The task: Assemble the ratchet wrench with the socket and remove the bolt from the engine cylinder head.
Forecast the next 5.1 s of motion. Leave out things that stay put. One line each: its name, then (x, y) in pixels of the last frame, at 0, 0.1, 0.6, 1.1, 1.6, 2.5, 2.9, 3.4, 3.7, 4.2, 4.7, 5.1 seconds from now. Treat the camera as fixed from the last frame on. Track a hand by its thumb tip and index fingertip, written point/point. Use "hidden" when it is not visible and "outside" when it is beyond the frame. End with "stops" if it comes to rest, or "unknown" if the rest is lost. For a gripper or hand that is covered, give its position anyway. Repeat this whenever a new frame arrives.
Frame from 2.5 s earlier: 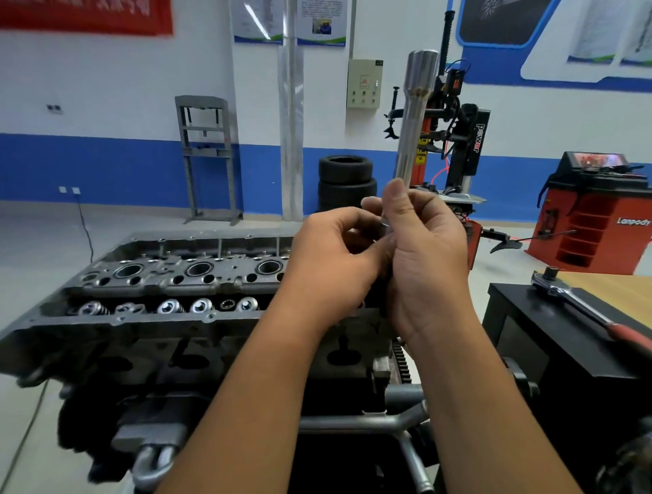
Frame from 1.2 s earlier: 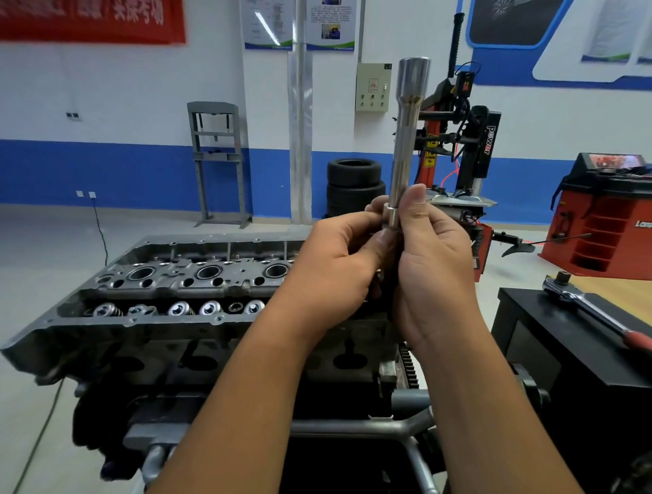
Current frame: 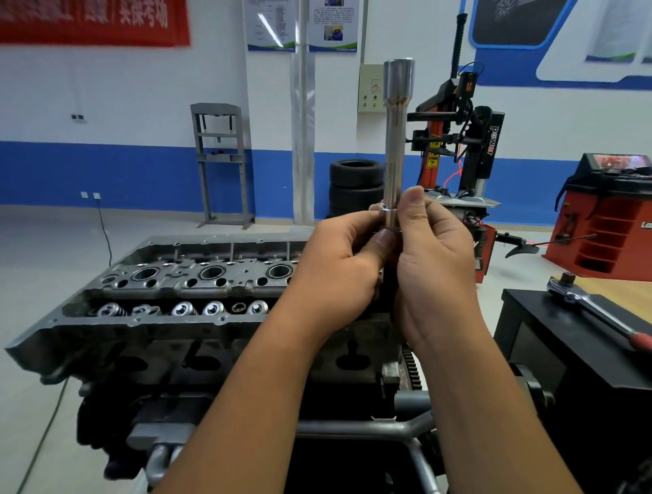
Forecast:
chrome extension bar with socket: (394, 161) (399, 161) (414, 161) (414, 160) (397, 161) (413, 160) stops
left hand: (386, 232)/(404, 231) (394, 236)/(401, 226) (392, 236)/(398, 231) (404, 236)/(401, 233) (399, 247)/(409, 227) (399, 254)/(410, 245) (402, 256)/(411, 245) (402, 257)/(411, 250) (404, 259)/(409, 248) (403, 259)/(408, 250) (406, 262)/(412, 252) (400, 259)/(408, 253)
right hand: (408, 185)/(376, 215) (399, 185)/(389, 206) (406, 184)/(392, 207) (403, 186)/(395, 205) (400, 187)/(379, 210) (402, 187)/(382, 205) (404, 188)/(389, 207) (414, 187)/(381, 207) (399, 187)/(378, 209) (412, 184)/(379, 208) (405, 187)/(384, 203) (417, 186)/(383, 209)

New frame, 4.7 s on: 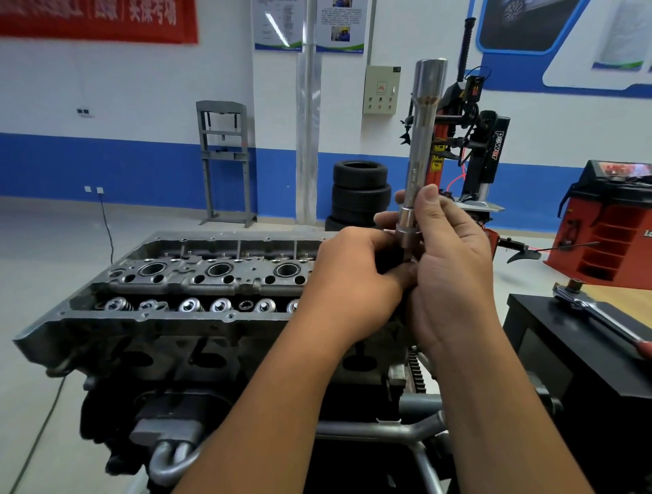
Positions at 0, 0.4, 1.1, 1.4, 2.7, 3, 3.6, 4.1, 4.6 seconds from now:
right hand: (419, 188)/(396, 204) (431, 187)/(395, 209) (415, 186)/(392, 210) (413, 189)/(403, 204) (407, 195)/(404, 208) (417, 186)/(400, 205) (426, 188)/(391, 207) (414, 185)/(393, 204) (405, 187)/(392, 209)

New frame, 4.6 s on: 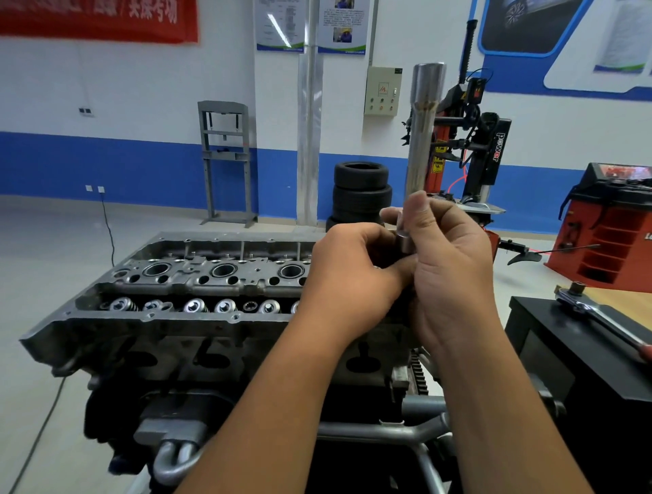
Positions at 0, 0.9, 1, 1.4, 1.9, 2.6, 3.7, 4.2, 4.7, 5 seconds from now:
left hand: (415, 260)/(414, 252) (420, 261)/(425, 261) (420, 263)/(425, 262) (415, 258)/(421, 256) (417, 260)/(416, 254) (414, 259)/(420, 251) (417, 258)/(420, 260) (412, 254)/(422, 260) (415, 260)/(423, 251) (416, 258)/(424, 254)
right hand: (411, 190)/(397, 212) (429, 190)/(399, 213) (434, 188)/(399, 212) (431, 185)/(396, 211) (416, 187)/(408, 208) (415, 184)/(403, 209) (425, 191)/(392, 218) (431, 191)/(397, 216) (425, 188)/(398, 211) (433, 191)/(401, 215)

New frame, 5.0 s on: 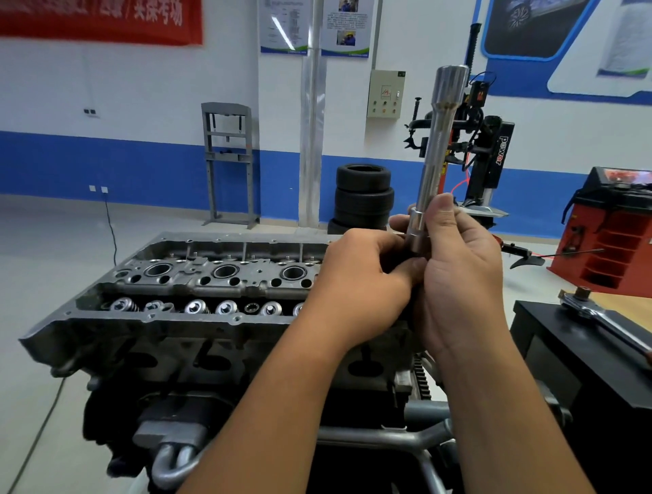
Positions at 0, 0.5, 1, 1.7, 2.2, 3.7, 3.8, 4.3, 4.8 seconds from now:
left hand: (420, 261)/(428, 256) (420, 259)/(429, 254) (421, 263)/(428, 251) (422, 258)/(428, 256) (421, 261)/(429, 253) (427, 260)/(423, 268) (430, 259)/(422, 269) (427, 262)/(424, 273) (424, 266)/(422, 262)

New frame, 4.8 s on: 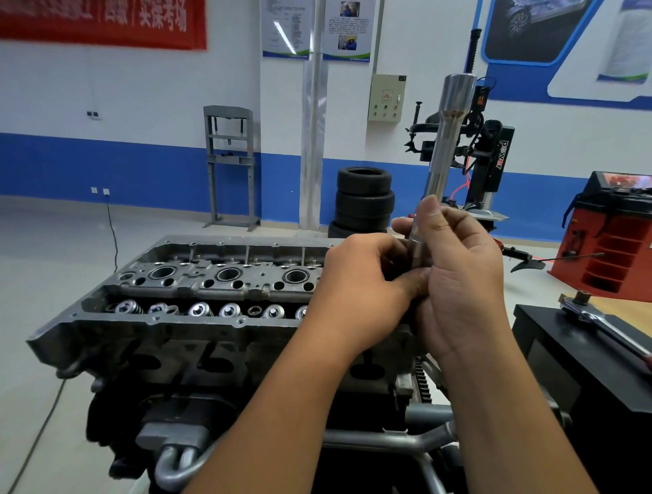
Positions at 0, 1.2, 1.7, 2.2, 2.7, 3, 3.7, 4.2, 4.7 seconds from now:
chrome extension bar with socket: (438, 175) (429, 174) (420, 176) (425, 178) (425, 176) (430, 175) (437, 175) (417, 175) (430, 175)
left hand: (425, 271)/(423, 266) (425, 268)/(425, 255) (422, 264)/(430, 258) (420, 253)/(425, 252) (423, 262)/(427, 258) (430, 267)/(428, 262) (427, 265)/(423, 261) (422, 253)/(419, 249) (405, 242)/(425, 251)
right hand: (428, 196)/(412, 215) (426, 199)/(406, 220) (429, 199)/(396, 222) (429, 206)/(408, 222) (426, 202)/(405, 219) (435, 199)/(405, 223) (433, 200)/(410, 219) (426, 205)/(408, 217) (440, 198)/(403, 229)

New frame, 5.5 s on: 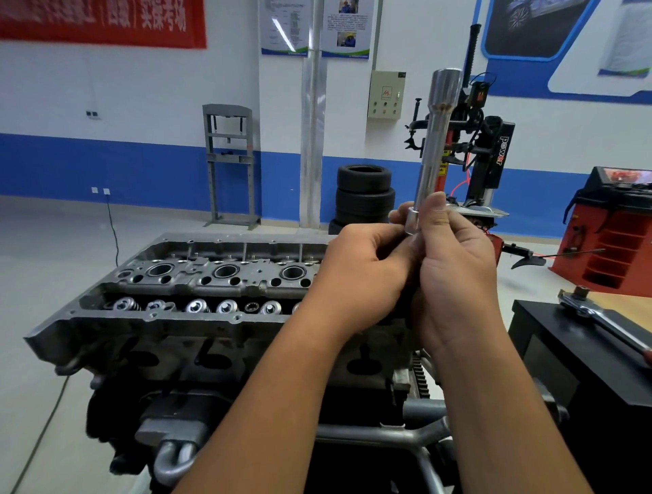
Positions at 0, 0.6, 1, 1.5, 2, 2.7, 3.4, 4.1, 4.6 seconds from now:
left hand: (417, 239)/(425, 251) (414, 245)/(426, 240) (400, 224)/(419, 239) (409, 233)/(423, 234) (412, 239)/(419, 239) (411, 243)/(418, 245) (411, 249)/(424, 241) (417, 265)/(424, 246) (420, 264)/(418, 255)
right hand: (432, 192)/(397, 217) (433, 188)/(404, 213) (435, 194)/(398, 209) (438, 199)/(400, 213) (412, 194)/(398, 208) (407, 186)/(395, 206) (421, 190)/(391, 213) (425, 192)/(395, 210) (420, 197)/(406, 212)

